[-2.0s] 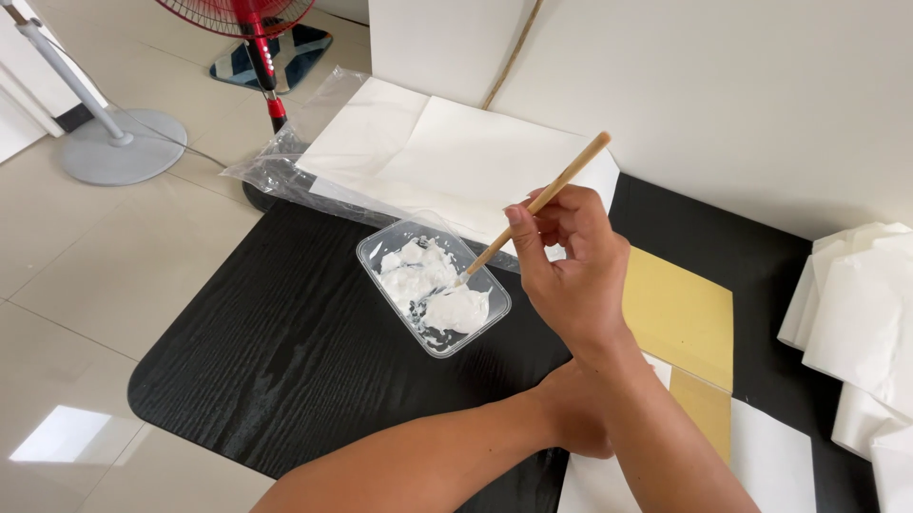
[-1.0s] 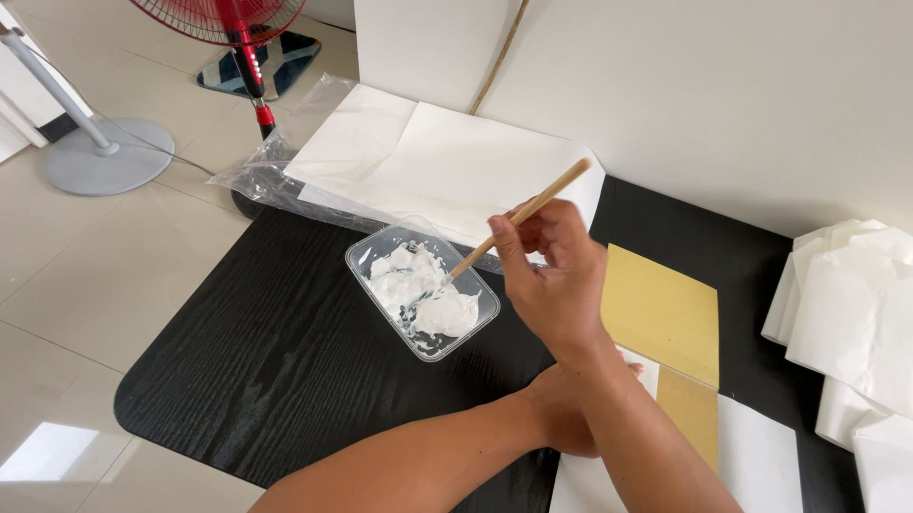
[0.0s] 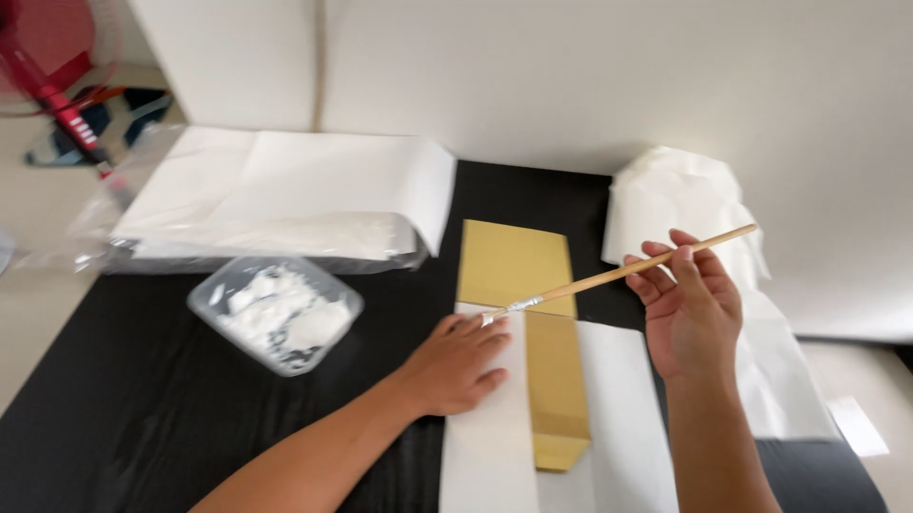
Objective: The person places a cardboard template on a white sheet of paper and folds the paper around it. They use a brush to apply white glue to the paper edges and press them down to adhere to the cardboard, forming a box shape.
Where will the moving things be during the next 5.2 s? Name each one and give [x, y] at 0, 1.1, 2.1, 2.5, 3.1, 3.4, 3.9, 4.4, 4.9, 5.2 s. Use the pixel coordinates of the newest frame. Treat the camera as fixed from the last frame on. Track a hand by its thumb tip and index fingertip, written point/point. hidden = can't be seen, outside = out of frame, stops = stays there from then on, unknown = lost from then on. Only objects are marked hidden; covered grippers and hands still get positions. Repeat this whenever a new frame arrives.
wooden glue brush: [616, 274] [357, 249] [532, 248] [843, 324] [790, 346] [820, 356] [808, 411] [793, 408] [804, 411] [804, 418]
folded white paper sheet: [549, 427] [549, 427] [549, 427] [549, 427] [549, 427] [549, 427] [549, 427] [561, 402] stops
left hand: [504, 372]/[507, 341] [520, 366]/[500, 366] [520, 381]/[521, 341] [523, 389]/[525, 351] [650, 367]/[619, 314] [631, 331]/[620, 330] [630, 323]/[631, 323] [632, 321]/[628, 333] stops
right hand: [684, 249]/[672, 239] [367, 244]/[367, 226] [585, 216]/[586, 224] outside [875, 318]/[850, 330] outside/[888, 357] [814, 404]/[817, 405] [787, 400]/[796, 405] [801, 403]/[806, 406] [786, 399]/[794, 403]

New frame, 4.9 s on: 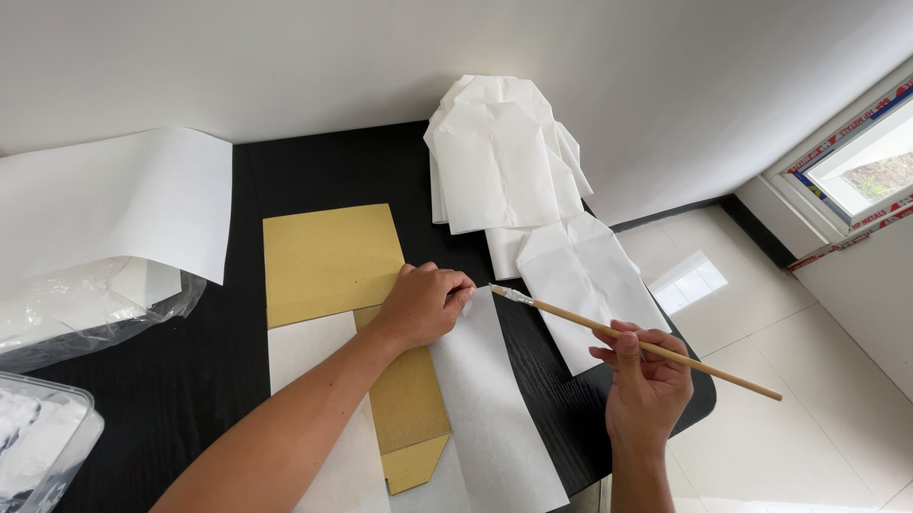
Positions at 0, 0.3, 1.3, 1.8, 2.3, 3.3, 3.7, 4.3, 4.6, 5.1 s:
wooden glue brush: [632, 341] [632, 347] [608, 337] [610, 332] [619, 343] [612, 374] [609, 364] [621, 393] [626, 422] [638, 414]
left hand: [469, 291]/[474, 298] [469, 291]/[471, 301] [481, 307]/[479, 293] stops
right hand: [627, 334]/[633, 334] [615, 333]/[623, 335] [570, 330]/[579, 329] [569, 327]/[575, 327] [576, 341]/[584, 340] [586, 370]/[584, 371] [584, 361]/[585, 368] [577, 383]/[598, 385] [585, 417]/[601, 416] [601, 407]/[614, 405]

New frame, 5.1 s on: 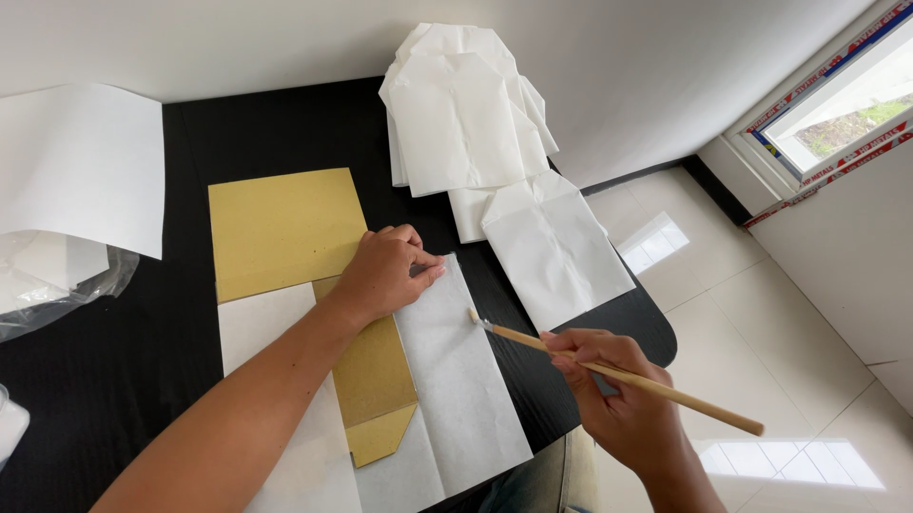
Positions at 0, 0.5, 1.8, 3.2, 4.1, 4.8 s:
wooden glue brush: [599, 368] [608, 376] [643, 413] [592, 342] [595, 389] [640, 488]
right hand: [563, 363]/[575, 360] [562, 365]/[586, 370] [588, 403]/[609, 404] [550, 332]/[558, 333] [558, 379]/[556, 377] [607, 472]/[615, 476]

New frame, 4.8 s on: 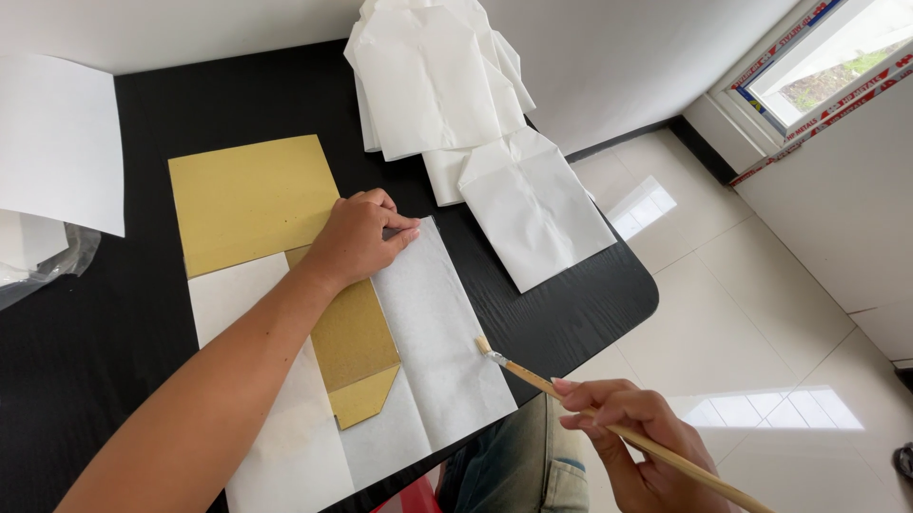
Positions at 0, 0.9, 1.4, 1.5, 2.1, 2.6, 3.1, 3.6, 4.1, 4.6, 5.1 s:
wooden glue brush: [621, 432] [670, 470] [591, 419] [590, 422] [616, 478] [643, 466] [552, 439] [546, 448] [578, 478] [614, 448] [609, 468]
right hand: [589, 419]/[596, 422] [682, 497]/[683, 460] [557, 413]/[562, 400] [562, 422]/[569, 409] [596, 496]/[598, 485] [670, 505]/[672, 487] [552, 462]/[568, 469] [543, 480]/[557, 473] outside/[583, 495] [613, 470]/[623, 473] [600, 484]/[618, 504]

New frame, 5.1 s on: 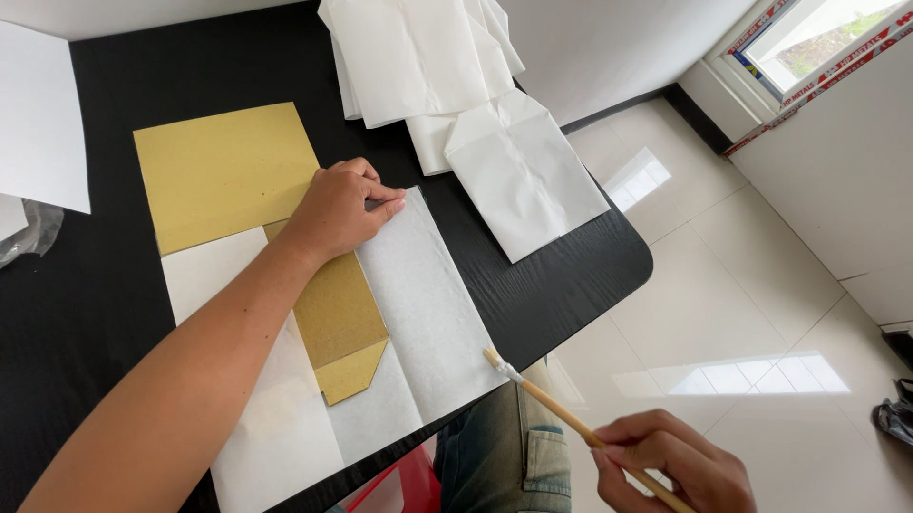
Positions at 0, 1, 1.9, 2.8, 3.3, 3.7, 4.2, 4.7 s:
wooden glue brush: [596, 442] [601, 439] [610, 233] outside outside stops
left hand: [400, 202]/[405, 194] [401, 205]/[407, 197] [149, 70]/[205, 102] outside/[121, 495] [171, 501]/[151, 446] [168, 388]/[130, 355] [228, 381]/[194, 324] [194, 390]/[169, 315]
right hand: [588, 459]/[606, 477] [596, 450]/[630, 472] [649, 258]/[684, 242] outside [305, 233]/[350, 263] [373, 294]/[368, 294] [373, 321]/[360, 299] [348, 268]/[328, 230]

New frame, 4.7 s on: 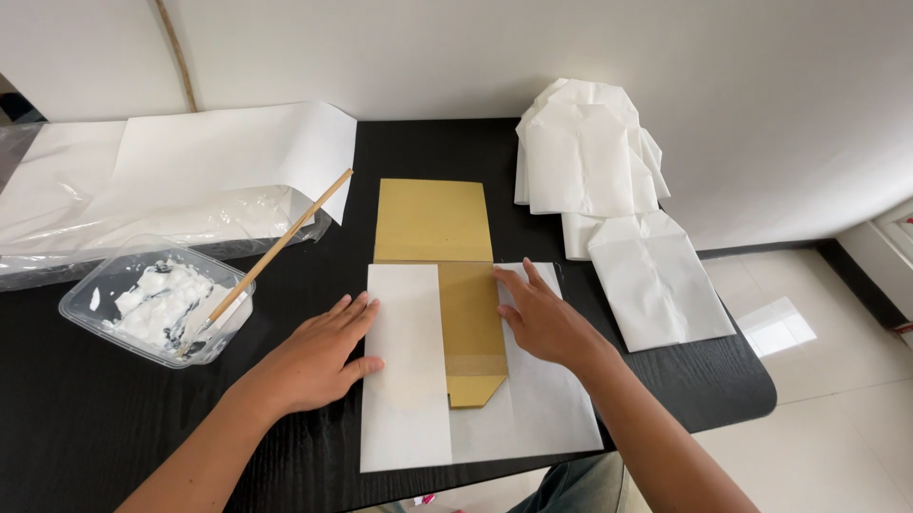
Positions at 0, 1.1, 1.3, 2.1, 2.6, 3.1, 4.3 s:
folded white paper sheet: [474, 359] [479, 361] [480, 360] [474, 355] [453, 356] [473, 357] [484, 361]
left hand: [380, 359]/[375, 304] [465, 362]/[462, 306] [467, 354]/[464, 305] [418, 349]/[408, 285] [412, 333]/[388, 264] [408, 221]/[374, 218] [522, 348]/[502, 275]
right hand: [505, 309]/[495, 278] [509, 265]/[526, 252] [536, 254]/[541, 256] [602, 264]/[510, 288] [536, 279]/[498, 268] [563, 276]/[543, 278] [535, 331]/[571, 282]

